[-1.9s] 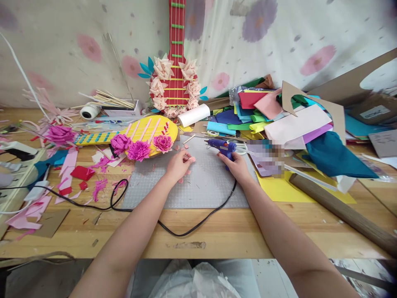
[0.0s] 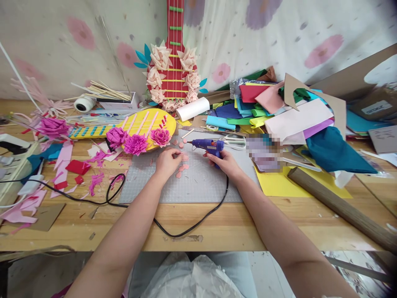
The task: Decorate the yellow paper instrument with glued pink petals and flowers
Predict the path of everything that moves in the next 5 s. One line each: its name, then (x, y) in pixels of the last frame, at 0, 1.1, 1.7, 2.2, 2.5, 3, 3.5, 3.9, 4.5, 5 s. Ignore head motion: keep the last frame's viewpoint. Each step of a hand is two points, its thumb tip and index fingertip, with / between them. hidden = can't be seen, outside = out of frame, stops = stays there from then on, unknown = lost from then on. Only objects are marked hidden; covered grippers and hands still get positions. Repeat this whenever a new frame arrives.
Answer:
blue hot glue gun: (210, 147) (209, 152) (209, 151) (213, 149) (217, 143) (216, 146) (213, 143) stops
pink paper petal: (184, 156) (183, 150) (183, 150) (185, 153) (191, 154) (164, 141) (168, 144) (176, 140) (175, 130) (168, 138)
left hand: (182, 155)/(182, 155) (181, 151)/(181, 151) (183, 152)/(182, 152) (184, 154)/(184, 154) (189, 155)/(190, 156) (162, 141)/(161, 144) (165, 145)/(165, 146) (155, 124)/(161, 124) (167, 144)/(168, 141) (159, 154)/(166, 148)
right hand: (207, 154)/(206, 154) (204, 158)/(205, 158) (204, 156)/(207, 158) (207, 153)/(209, 156) (212, 147)/(216, 151) (217, 164)/(228, 164) (171, 148)/(172, 136) (176, 138)/(180, 130) (175, 128)/(181, 123) (169, 136)/(173, 133)

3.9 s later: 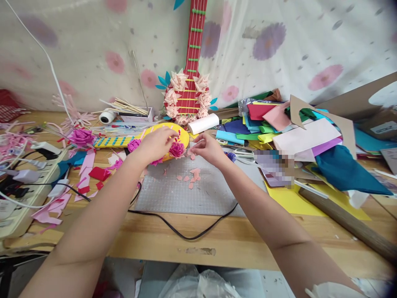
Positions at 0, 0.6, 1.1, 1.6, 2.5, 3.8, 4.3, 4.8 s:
blue hot glue gun: (230, 156) (230, 156) (230, 156) (230, 156) (230, 156) (227, 158) (229, 158) (218, 168)
pink paper petal: (191, 152) (189, 143) (183, 150) (180, 152) (183, 151) hidden hidden hidden
left hand: (174, 138)/(178, 138) (183, 156)/(183, 153) (175, 165)/(181, 160) (174, 164)/(181, 159) (176, 162)/(183, 157) (191, 171)/(189, 171) (192, 169)/(184, 167) (193, 167)/(184, 168)
right hand: (191, 151)/(195, 144) (189, 141)/(195, 137) (184, 149)/(188, 146) (183, 152)/(184, 149) (189, 154)/(190, 144) (221, 165)/(225, 165) (223, 163)/(225, 165) (213, 174)/(213, 172)

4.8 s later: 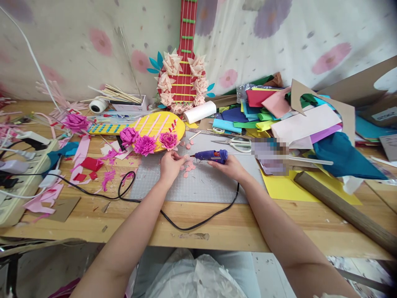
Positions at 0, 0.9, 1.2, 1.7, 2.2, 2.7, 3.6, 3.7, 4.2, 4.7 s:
blue hot glue gun: (212, 156) (210, 155) (210, 154) (219, 149) stops
pink paper petal: (187, 158) (188, 158) (188, 158) (188, 159) (156, 136) (146, 137) hidden hidden hidden hidden
left hand: (188, 156)/(178, 158) (188, 156)/(178, 158) (188, 157)/(179, 158) (188, 158)/(178, 159) (156, 136)/(143, 137) (146, 136)/(135, 134) (156, 143)/(151, 141) (157, 143)/(153, 142) (159, 143)/(156, 144) (159, 139)/(159, 144)
right hand: (208, 162)/(208, 161) (207, 162)/(206, 159) (207, 162)/(206, 160) (213, 153)/(216, 155) (220, 155)/(231, 148) (175, 156)/(179, 139) (164, 138)/(170, 125) stops

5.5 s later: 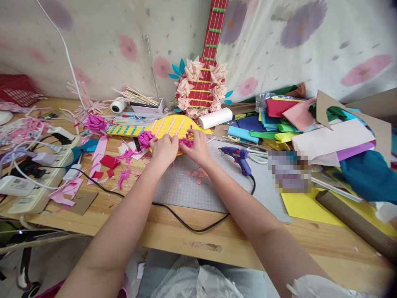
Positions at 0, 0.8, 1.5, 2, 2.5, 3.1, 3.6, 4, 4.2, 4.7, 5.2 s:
blue hot glue gun: (238, 156) (238, 156) (238, 155) (235, 157) (227, 162) (227, 162) (227, 161) (231, 160) (239, 156) (236, 149) (235, 151)
pink paper petal: hidden hidden hidden (201, 160) (202, 161) (202, 161) (201, 160) (203, 160) (203, 163) (209, 157) (164, 135)
left hand: (174, 136)/(175, 143) (202, 168)/(205, 168) (203, 164)/(200, 166) (199, 161)/(196, 158) (201, 160)/(196, 161) (203, 160)/(196, 161) (202, 161)/(197, 161) (201, 162)/(197, 161) (203, 162)/(197, 161) (209, 158)/(201, 156) (162, 137)/(152, 130)
right hand: (181, 143)/(186, 132) (222, 167)/(218, 165) (237, 166)/(250, 167) (230, 163)/(231, 166) (223, 168)/(222, 169) (223, 168)/(224, 169) (222, 167)/(223, 168) (224, 164)/(226, 169) (231, 159)/(232, 164) (229, 152)/(234, 156) (239, 164)/(250, 161)

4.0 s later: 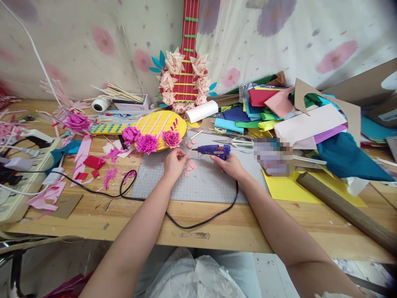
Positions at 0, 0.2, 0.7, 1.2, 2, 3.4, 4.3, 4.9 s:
blue hot glue gun: (216, 151) (223, 147) (221, 140) stops
pink paper petal: (190, 154) (190, 156) (193, 149) (146, 131) (143, 134) hidden hidden hidden
left hand: (189, 156)/(184, 155) (190, 155)/(185, 155) (193, 150)/(184, 149) (144, 132)/(133, 126) (142, 136)/(136, 128) (161, 141)/(159, 137) (162, 137)/(162, 138) (162, 135)/(161, 137)
right hand: (210, 156)/(213, 161) (216, 150)/(218, 155) (215, 143)/(221, 148) (225, 154)/(235, 151) (161, 144)/(156, 125) (169, 141)/(163, 133) stops

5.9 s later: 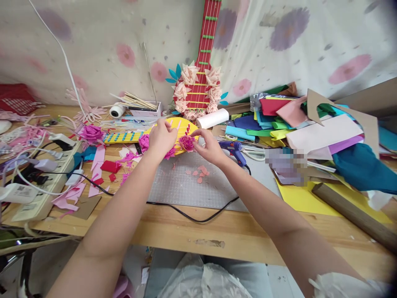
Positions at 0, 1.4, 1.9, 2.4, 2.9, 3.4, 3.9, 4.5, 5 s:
blue hot glue gun: (233, 149) (231, 147) (227, 157) (223, 160) (223, 160) (223, 160) (238, 148) (234, 149) (234, 151)
pink paper petal: hidden (198, 162) (198, 163) (198, 163) (198, 163) (198, 163) (200, 164) (170, 143) (168, 143)
left hand: (172, 129)/(170, 125) (200, 161)/(195, 163) (200, 162)/(192, 165) (200, 162)/(192, 165) (201, 162)/(193, 165) (201, 163)/(193, 165) (202, 163)/(193, 165) (174, 144)/(162, 146) (171, 144)/(161, 146)
right hand: (194, 142)/(192, 137) (228, 154)/(232, 154) (224, 165)/(224, 164) (220, 167)/(221, 167) (220, 166)/(220, 165) (219, 165)/(220, 166) (230, 151)/(232, 154) (235, 155)/(247, 155) (187, 150)/(191, 134)

